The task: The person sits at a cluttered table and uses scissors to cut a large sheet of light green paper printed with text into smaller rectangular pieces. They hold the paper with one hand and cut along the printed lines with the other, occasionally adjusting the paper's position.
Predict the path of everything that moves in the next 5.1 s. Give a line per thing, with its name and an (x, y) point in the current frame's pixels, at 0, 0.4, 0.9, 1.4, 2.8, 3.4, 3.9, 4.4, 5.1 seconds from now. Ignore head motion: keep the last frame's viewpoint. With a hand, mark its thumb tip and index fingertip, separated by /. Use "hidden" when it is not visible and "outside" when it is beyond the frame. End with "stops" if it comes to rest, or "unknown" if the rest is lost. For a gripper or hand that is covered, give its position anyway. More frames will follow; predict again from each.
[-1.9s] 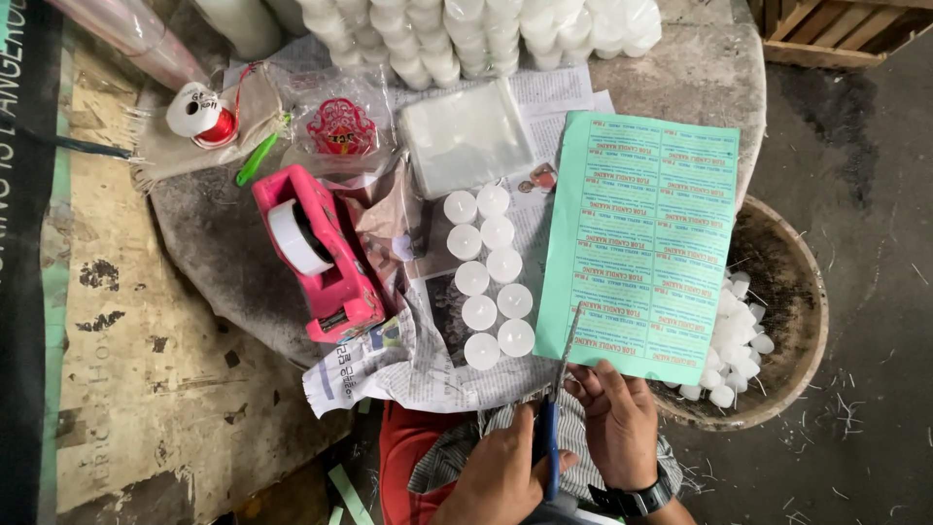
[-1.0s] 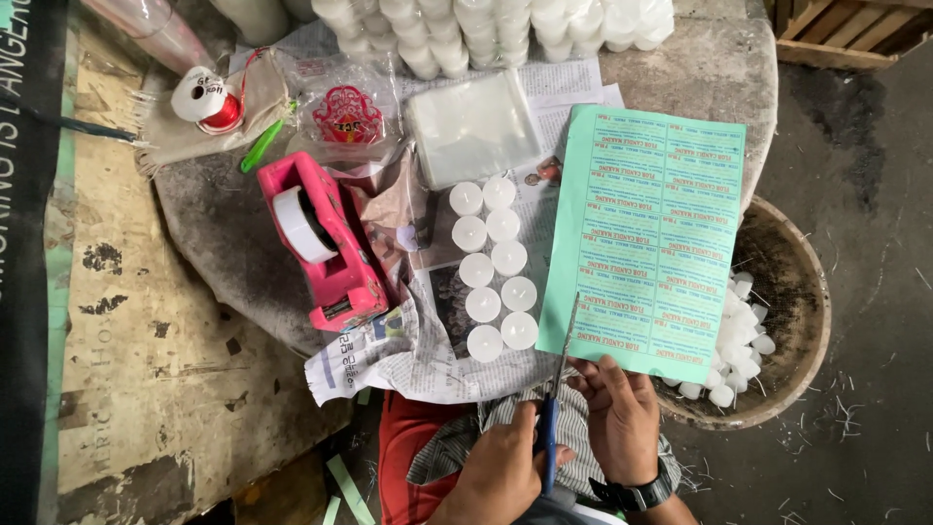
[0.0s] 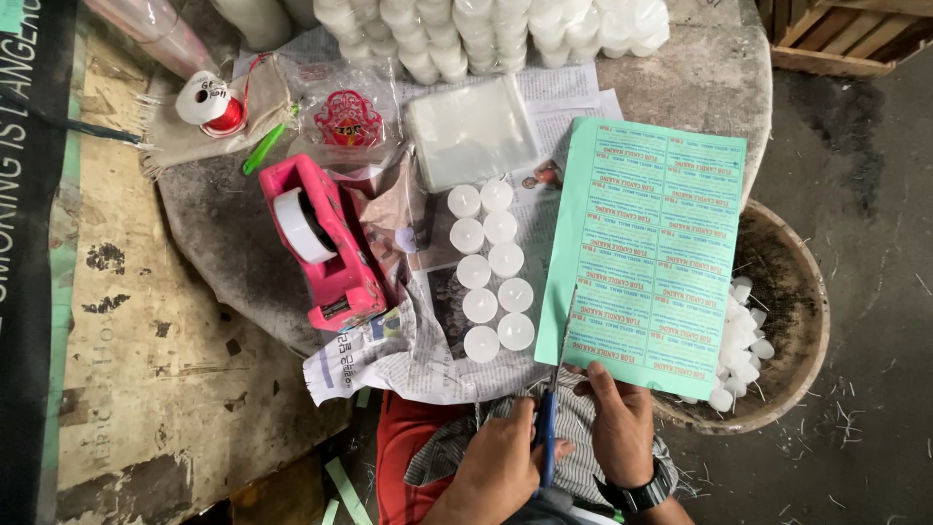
light green printed label sheet: (646, 255) (647, 259) (648, 234) (641, 228) (641, 243) (641, 242) (634, 241) (645, 245) (641, 253)
blue-handled scissors: (551, 389) (551, 390) (484, 462) (436, 467) (512, 463) (465, 461) (450, 451) (522, 494) (516, 498)
left hand: (573, 448)/(534, 420) (569, 453)/(530, 426) (478, 489)/(479, 432) (412, 491)/(426, 461) (506, 484)/(508, 423) (436, 476)/(473, 436) (440, 475)/(461, 436) (490, 510)/(520, 521) (479, 519)/(501, 496)
right hand: (596, 366)/(586, 356) (595, 363)/(579, 370) (612, 353)/(592, 367) (612, 341)/(601, 347) (619, 335)/(604, 347) (624, 334)/(605, 341) (619, 334)/(608, 349) (624, 332)/(609, 339) (623, 335)/(607, 342)

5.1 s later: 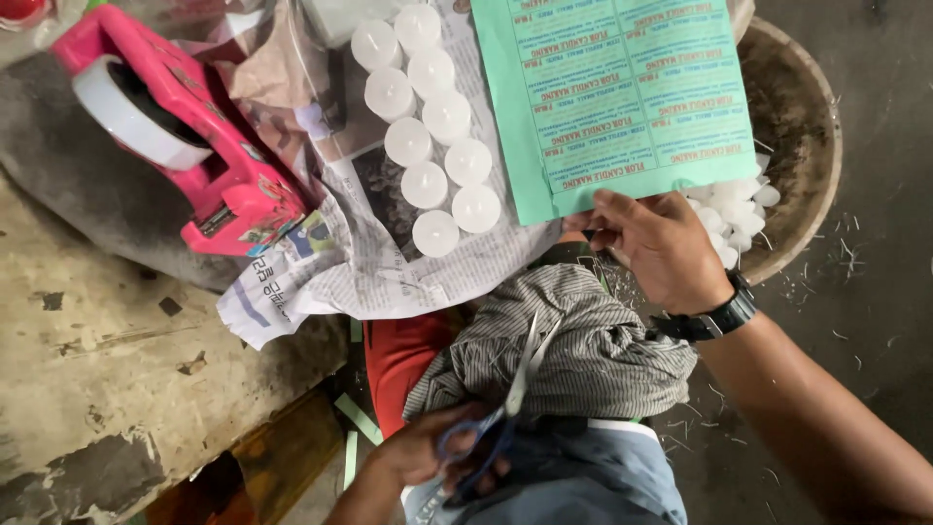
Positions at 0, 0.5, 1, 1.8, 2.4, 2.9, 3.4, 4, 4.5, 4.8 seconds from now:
light green printed label sheet: (612, 76) (621, 74) (621, 76) (637, 157) (634, 168) (629, 173) (619, 177) stops
blue-handled scissors: (509, 408) (495, 373) (511, 402) (535, 355) (548, 345) (551, 334) stops
left hand: (469, 439)/(494, 409) (471, 410)/(494, 358) (519, 475)/(511, 419) (556, 408)/(517, 359) (588, 403)/(535, 370) (584, 387)/(544, 359) (587, 387)/(552, 369) (584, 383)/(550, 372) (583, 381)/(550, 367) (587, 387)/(552, 375)
right hand: (601, 198)/(581, 212) (605, 200)/(585, 217) (604, 236)/(594, 250) (602, 302)/(587, 300) (599, 313)/(587, 305) (595, 318)/(584, 294) (591, 317)/(574, 311) stops

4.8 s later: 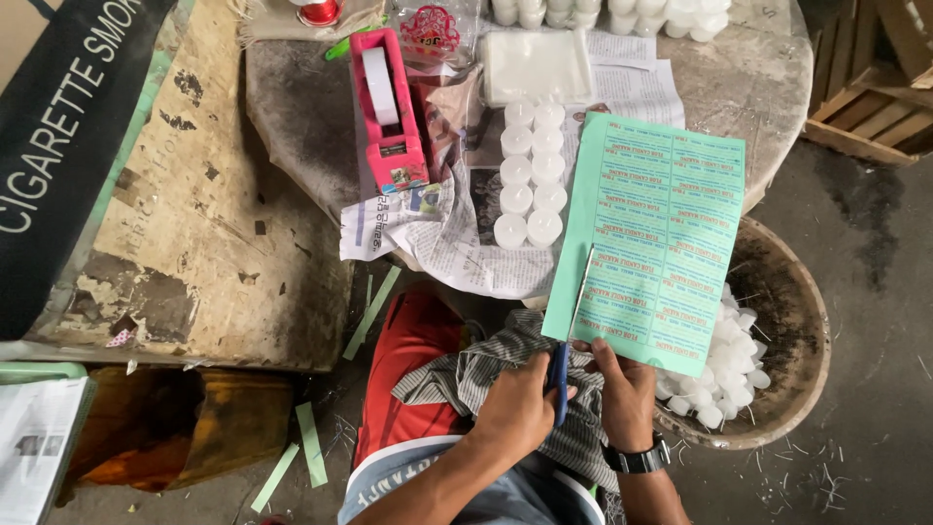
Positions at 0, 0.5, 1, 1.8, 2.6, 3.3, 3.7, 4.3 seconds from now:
light green printed label sheet: (650, 241) (649, 247) (647, 255) (649, 263) (650, 275) (648, 295) (642, 285) (611, 317)
blue-handled scissors: (563, 343) (568, 344) (570, 351) (577, 343) (581, 312) (581, 321) (561, 320) (556, 317)
left hand: (577, 392)/(551, 377) (579, 383)/(561, 357) (582, 380)/(561, 360) (592, 365)/(572, 368) (596, 349)/(574, 347) (601, 363)/(572, 364) (568, 372)/(544, 344) (559, 367)/(542, 339)
right hand: (597, 340)/(589, 335) (596, 349)/(577, 351) (594, 359)/(575, 359) (590, 372)/(573, 372) (584, 380)/(568, 378) (585, 404)/(575, 394) (658, 384)/(645, 374) (684, 206)/(712, 195)

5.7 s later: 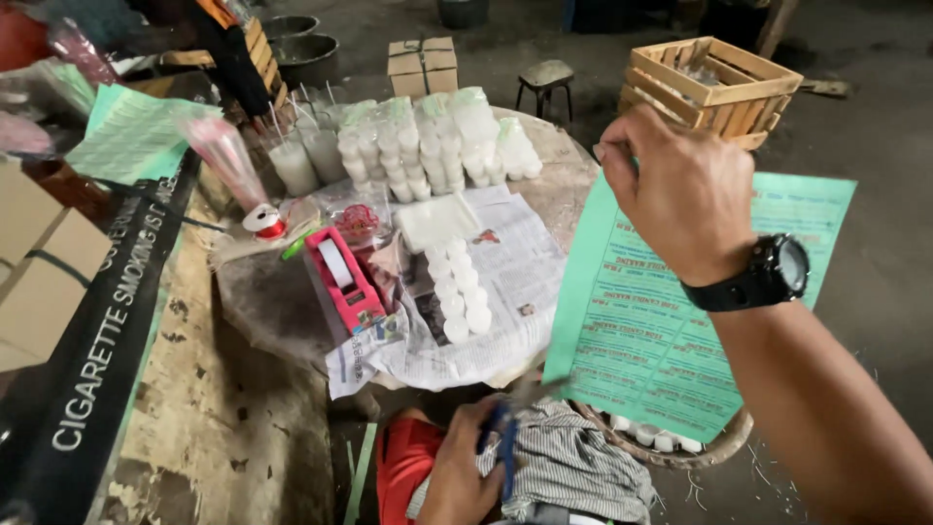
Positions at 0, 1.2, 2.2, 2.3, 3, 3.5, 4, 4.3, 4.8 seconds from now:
light green printed label sheet: (685, 303) (628, 341) (623, 346) (616, 342) (611, 339) (611, 352) (610, 362) (607, 362) (589, 373)
blue-handled scissors: (510, 410) (533, 391) (524, 385) (523, 385) (520, 385) (517, 381) (515, 377) (511, 369) (514, 368)
left hand: (501, 454)/(489, 397) (547, 445)/(520, 383) (527, 437)/(516, 384) (523, 437)/(516, 384) (523, 435)/(509, 382) (517, 433)/(508, 379) (514, 432)/(503, 376) (510, 425)/(498, 371) (508, 434)/(496, 369)
right hand: (611, 140)/(618, 146) (558, 185)/(559, 186) (598, 250)/(600, 245) (595, 250)/(601, 247) (591, 257)/(596, 248) (583, 267)/(591, 258) (578, 272)/(585, 267) (574, 272)/(588, 272) (554, 286)/(559, 279)

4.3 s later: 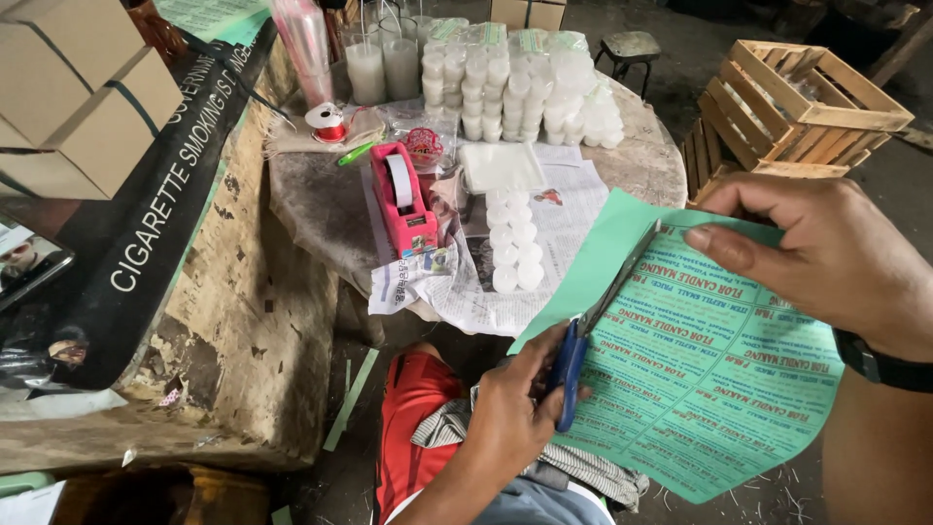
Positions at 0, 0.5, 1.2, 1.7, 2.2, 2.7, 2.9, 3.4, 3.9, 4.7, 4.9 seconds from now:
light green printed label sheet: (700, 344) (676, 351) (673, 355) (672, 364) (657, 342) (677, 310) (661, 285) (631, 279) (615, 252) (605, 272) (605, 270)
blue-handled scissors: (583, 327) (581, 327) (583, 326) (579, 325) (541, 328) (460, 307) (462, 318) (513, 354) (533, 335) (526, 358) (528, 358)
long green paper strip: hidden hidden hidden hidden (484, 344) (432, 391) (435, 379) stops
left hand: (568, 380)/(568, 325) (557, 389)/(564, 323) (565, 383)/(565, 322) (560, 385)/(565, 320) (546, 379)/(535, 323) (481, 359)/(474, 339) (497, 360)/(485, 339) (517, 395)/(508, 354) (540, 368)/(533, 351) (531, 396)/(517, 372) (533, 397)/(518, 373)
right hand: (692, 243)/(706, 247) (666, 253)/(669, 247) (655, 257)/(664, 260) (649, 259)/(656, 261) (667, 248)/(677, 251) (789, 200)/(799, 231) (793, 214)/(792, 240) (716, 237)/(719, 254) (682, 275)/(682, 269) (596, 313)/(599, 339) (583, 300)/(571, 312)

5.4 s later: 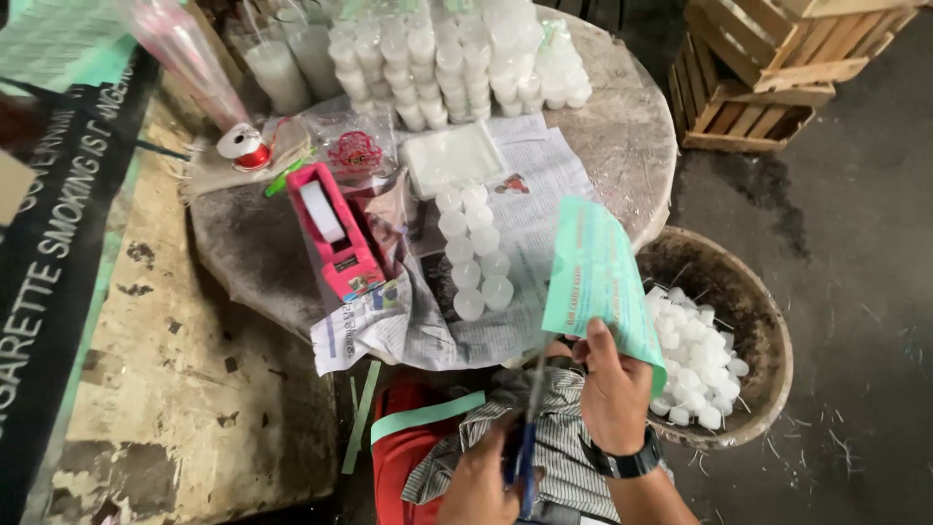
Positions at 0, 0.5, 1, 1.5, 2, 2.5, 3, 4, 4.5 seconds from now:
light green printed label sheet: (601, 289) (608, 333) (606, 329) (601, 331) (602, 317) (622, 310) (628, 315) stops
blue-handled scissors: (529, 420) (542, 399) (541, 404) (539, 404) (537, 406) (546, 416) (549, 408) (538, 409) (537, 410)
left hand: (542, 465)/(523, 411) (551, 457)/(528, 386) (551, 466)/(528, 392) (547, 466)/(525, 394) (547, 467)/(525, 400) (560, 486)/(538, 416) (564, 481)/(539, 408) (551, 473)/(530, 413) (547, 476)/(529, 412)
right hand: (595, 325)/(592, 329) (597, 348)/(591, 374) (601, 357)/(591, 387) (596, 355)/(592, 391) (614, 353)/(608, 392) (631, 359)/(645, 354) (618, 367)/(635, 356) (641, 374)/(638, 354) (634, 377)/(626, 369)

